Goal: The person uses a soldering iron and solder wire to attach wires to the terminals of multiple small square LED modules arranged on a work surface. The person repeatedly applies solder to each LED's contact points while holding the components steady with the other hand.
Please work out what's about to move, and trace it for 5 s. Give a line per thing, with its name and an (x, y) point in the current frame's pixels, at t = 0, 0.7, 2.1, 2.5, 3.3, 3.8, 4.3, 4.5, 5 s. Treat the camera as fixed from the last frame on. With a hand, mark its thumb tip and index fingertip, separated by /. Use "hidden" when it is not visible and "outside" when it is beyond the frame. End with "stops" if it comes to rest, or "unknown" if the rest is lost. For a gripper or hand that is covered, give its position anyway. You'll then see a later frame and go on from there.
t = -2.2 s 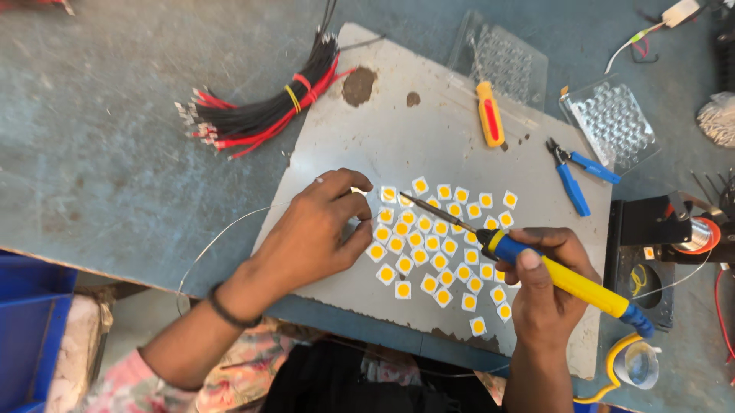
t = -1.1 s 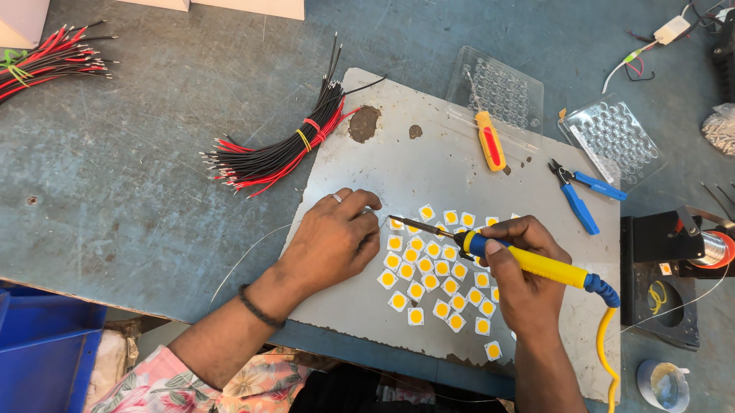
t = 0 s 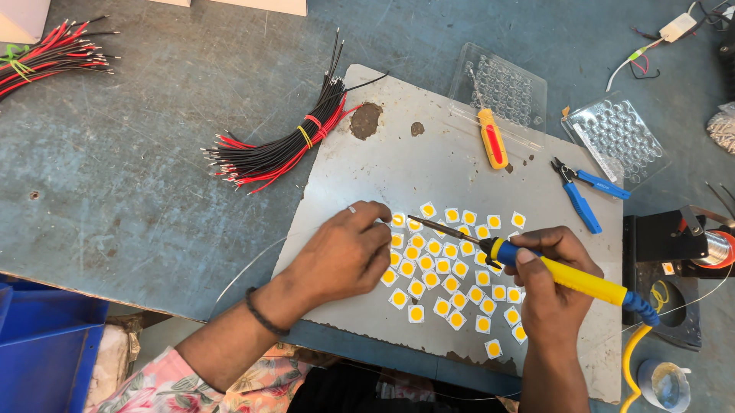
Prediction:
yellow and blue soldering iron: (534, 264) (524, 265) (532, 276) (480, 307) (552, 303) (558, 315) (533, 288) (527, 283) (518, 282)
thin silver solder wire: (253, 262) (253, 266) (250, 266) (263, 333) (234, 296) (233, 332) (235, 302) stops
small square white and yellow LED module: hidden hidden hidden (368, 221) (371, 226) (378, 284) stops
left hand: (383, 249)/(384, 239) (389, 247)/(386, 242) (387, 242)/(382, 237) (394, 317)/(396, 308) (364, 259)/(360, 243) (359, 292)/(352, 290) (369, 274)/(365, 271) stops
right hand: (525, 252)/(523, 242) (517, 257)/(512, 248) (525, 267)/(520, 255) (456, 310)/(461, 274) (530, 305)/(548, 283) (559, 327)/(555, 297) (520, 276)/(521, 266) (510, 272)/(511, 262) (504, 273)/(503, 264)

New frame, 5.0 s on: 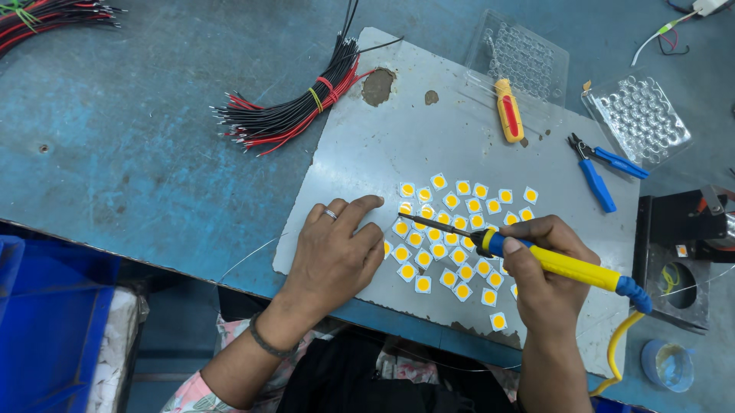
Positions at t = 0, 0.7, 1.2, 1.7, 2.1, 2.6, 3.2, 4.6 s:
yellow and blue soldering iron: (526, 252) (529, 259) (525, 253) (534, 260) (541, 277) (520, 281) (518, 282) (529, 297)
thin silver solder wire: (246, 258) (248, 259) (246, 260) (246, 276) (246, 276) (246, 279) (245, 279) (251, 279)
left hand: (377, 242)/(371, 240) (381, 243)/(375, 239) (378, 239)/(372, 234) (377, 256)/(371, 250) (379, 264)/(373, 257) (367, 273)/(357, 274) (370, 272)/(362, 271) (380, 278)/(374, 273)
right hand: (512, 243)/(511, 234) (515, 248)/(515, 241) (510, 244)/(512, 237) (515, 251)/(517, 242) (522, 267)/(525, 254) (498, 271)/(500, 259) (500, 272)/(500, 262) (508, 287)/(509, 276)

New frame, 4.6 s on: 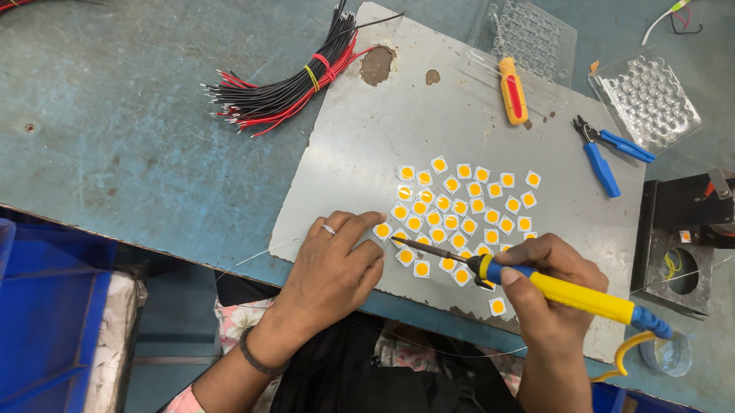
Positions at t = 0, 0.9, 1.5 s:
yellow and blue soldering iron: (528, 280) (565, 293) (666, 371)
thin silver solder wire: (247, 260) (249, 270) (298, 308)
left hand: (378, 260)/(372, 255) (371, 278)/(364, 274) (416, 341)/(413, 334)
right hand: (507, 269)/(509, 259) (559, 286)/(558, 275) (679, 375)/(669, 353)

